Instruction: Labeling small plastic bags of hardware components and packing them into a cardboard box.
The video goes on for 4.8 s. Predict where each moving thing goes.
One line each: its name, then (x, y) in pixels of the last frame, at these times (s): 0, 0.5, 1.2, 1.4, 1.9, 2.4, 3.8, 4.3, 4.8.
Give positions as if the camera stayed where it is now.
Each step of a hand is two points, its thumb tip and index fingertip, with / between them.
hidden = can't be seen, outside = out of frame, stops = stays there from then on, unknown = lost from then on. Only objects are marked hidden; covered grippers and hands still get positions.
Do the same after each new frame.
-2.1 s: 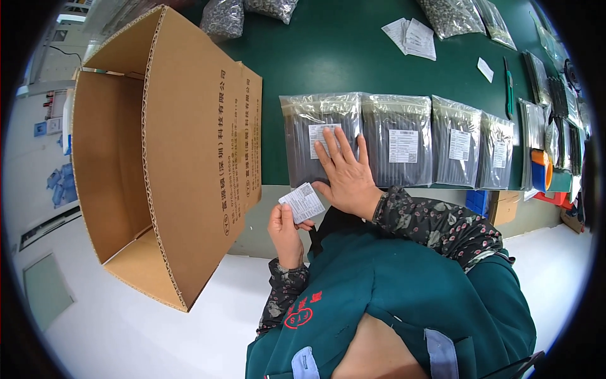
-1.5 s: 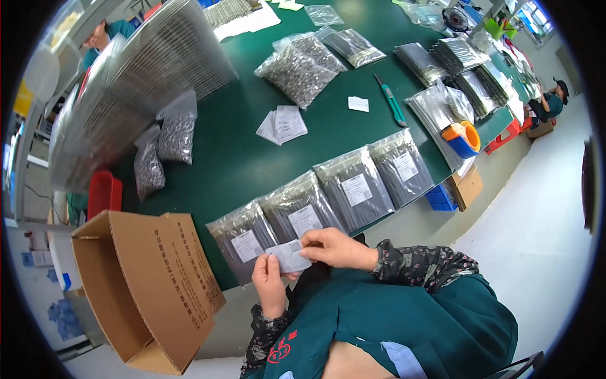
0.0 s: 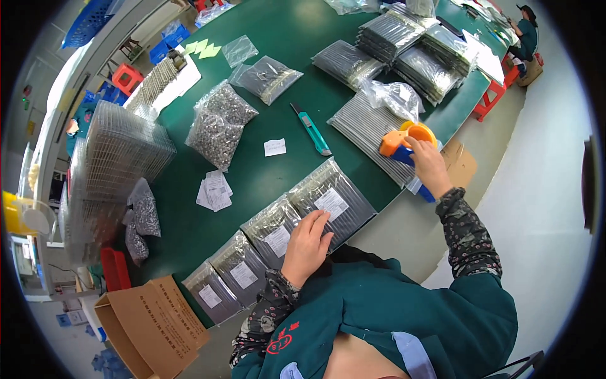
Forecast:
orange and blue tape dispenser: (407, 143) (386, 240) (418, 233) (427, 216) (409, 194) (382, 135) (395, 142) stops
strip of clear tape: hidden hidden hidden (379, 213) (335, 214) (377, 205) (332, 206) stops
left hand: (330, 236)/(327, 215) (344, 247)/(349, 232) (378, 217)/(377, 219) (353, 200)/(352, 204) (328, 216)/(325, 219) (366, 203)/(368, 204) (320, 217)/(318, 222) stops
right hand: (413, 158)/(409, 136) (418, 235)/(402, 223) (436, 253)/(432, 214) (445, 239)/(432, 211) (427, 213)/(407, 189) (383, 156)/(369, 139) (343, 199)/(342, 186) (342, 201)/(341, 190) (342, 203)/(339, 194)

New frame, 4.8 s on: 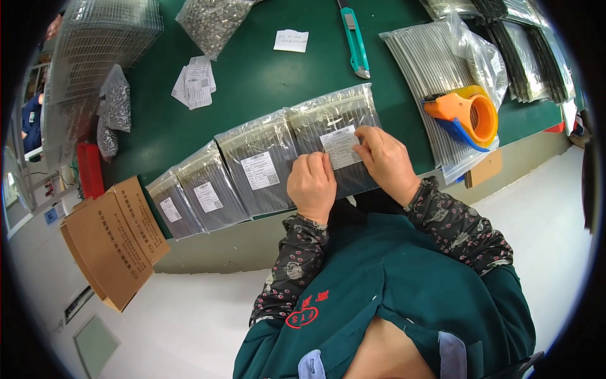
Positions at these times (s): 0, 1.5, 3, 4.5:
orange and blue tape dispenser: (463, 117) (463, 117) (389, 148) (370, 63)
strip of clear tape: hidden hidden (307, 154) (273, 180)
left hand: (325, 155)/(321, 159) (374, 181)/(364, 135) (285, 177)/(278, 174) (253, 183)/(250, 187)
right hand: (358, 148)/(361, 136) (424, 169)/(436, 134) (415, 186)/(391, 156) (292, 179)/(298, 166)

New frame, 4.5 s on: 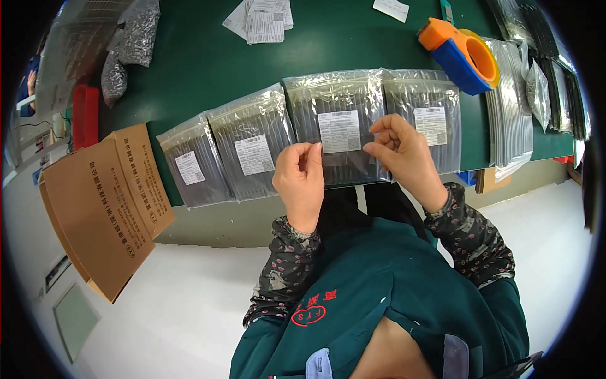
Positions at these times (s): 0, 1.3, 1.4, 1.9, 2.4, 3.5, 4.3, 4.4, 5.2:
orange and blue tape dispenser: (462, 57) (462, 57) (462, 57) (462, 57) (462, 57) (412, 164) (402, 156) (390, 161) (360, 28)
strip of clear tape: (343, 147) (340, 134) (341, 133) (342, 132) hidden hidden hidden hidden hidden
strip of clear tape: hidden hidden hidden hidden hidden hidden (266, 157) (262, 165) (259, 203)
left hand: (317, 146)/(311, 151) (318, 138)/(310, 143) (318, 137)/(310, 143) (320, 136)/(308, 145) (258, 173)/(243, 171) (325, 171)/(316, 131) (214, 141)/(218, 147) (208, 140)/(213, 148) (245, 205)/(236, 213)
right hand: (368, 148)/(375, 136) (365, 136)/(376, 118) (373, 132)/(387, 116) (355, 155)/(358, 108) (316, 177)/(305, 126) (455, 212)/(458, 158) (436, 218)/(406, 182) (433, 209)/(402, 173) (332, 100)/(313, 58)

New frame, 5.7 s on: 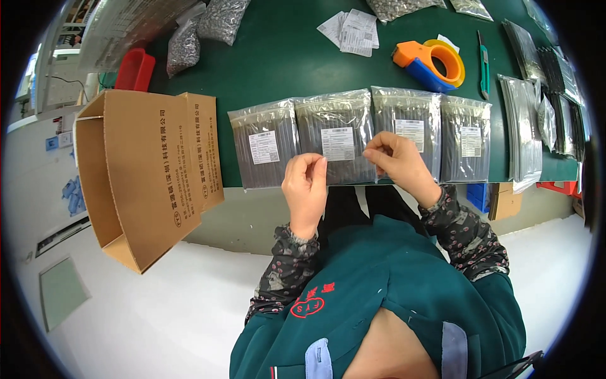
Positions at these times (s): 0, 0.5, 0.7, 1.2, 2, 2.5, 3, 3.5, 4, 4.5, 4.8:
orange and blue tape dispenser: (430, 63) (430, 63) (430, 63) (430, 63) (430, 63) (428, 62) (436, 104) (446, 152) (468, 160) (442, 136) (423, 64)
strip of clear tape: hidden hidden hidden hidden hidden hidden hidden hidden (386, 131) (394, 109) (443, 146)
left hand: (322, 161)/(319, 163) (324, 148)/(318, 150) (325, 148)/(319, 151) (329, 148)/(323, 149) (372, 170)/(360, 129) (347, 152)/(310, 113) (366, 121)/(349, 87) (388, 113)/(383, 115) (348, 103)/(346, 108) (380, 118)/(383, 112) (428, 144)/(435, 145)
right hand: (365, 155)/(368, 157) (361, 148)/(365, 148) (360, 148)/(365, 147) (360, 148)/(368, 147) (407, 142)/(409, 134) (440, 85)/(451, 62) (473, 137)/(464, 100) (464, 198)/(463, 169) (480, 201)/(483, 157) (456, 172)/(450, 130) (426, 100)/(428, 60)

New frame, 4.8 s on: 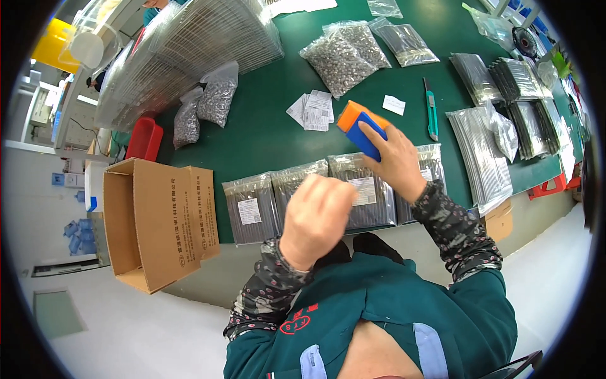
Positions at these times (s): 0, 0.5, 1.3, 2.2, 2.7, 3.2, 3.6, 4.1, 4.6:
orange and blue tape dispenser: (364, 130) (379, 132) stops
labeled plastic bag of dark rods: (250, 209) (250, 209) (250, 209) (250, 209) (250, 209) (250, 209) (259, 206) (264, 230) (242, 258)
strip of clear tape: (360, 193) (269, 211) (259, 213) (262, 212) (262, 211) hidden hidden hidden hidden
left hand: (346, 194)/(347, 194) (257, 212)/(254, 211) (245, 213)/(243, 213) (251, 213)/(246, 210) (249, 213)/(233, 209) (268, 221)/(245, 201) (272, 254)/(269, 249) (271, 244)/(273, 235) (250, 276)/(250, 260)
right hand: (370, 159)/(364, 126) (289, 191)/(281, 181) (268, 214)/(273, 210) (269, 213)/(272, 202) (279, 207)/(286, 196) (273, 230)/(267, 201) (255, 184)/(259, 171) (258, 206)/(271, 191) (241, 219)/(252, 219)

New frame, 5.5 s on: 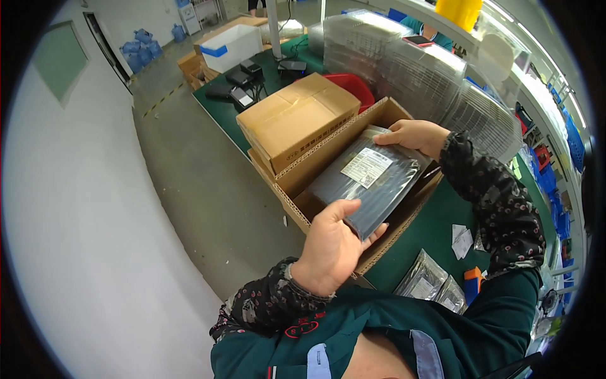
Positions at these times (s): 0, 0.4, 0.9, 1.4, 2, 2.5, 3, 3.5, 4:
labeled plastic bag of dark rods: (369, 177) (365, 184) (341, 211) (346, 202) stops
labeled plastic bag of dark rods: (420, 281) (420, 281) (420, 281) (420, 281) (418, 289) (386, 296) (401, 300) (432, 205) (354, 187)
open cardboard box: (358, 192) (358, 192) (359, 199) (336, 194) (328, 176) stops
left hand: (357, 201)/(366, 187) (352, 207)/(343, 161) (292, 195)/(303, 170) (260, 179)/(268, 158) (244, 248)/(245, 238) (370, 303)/(368, 297) (392, 301)/(390, 284) (406, 215)/(402, 195) (350, 210)/(353, 198)
right hand: (372, 139)/(379, 152) (364, 169)/(375, 169) (354, 191)/(365, 189) (372, 150)/(375, 136) (428, 270)/(435, 266) (406, 284)/(417, 287) (426, 287)/(413, 292) (456, 149)/(444, 158) (356, 165)/(371, 166)

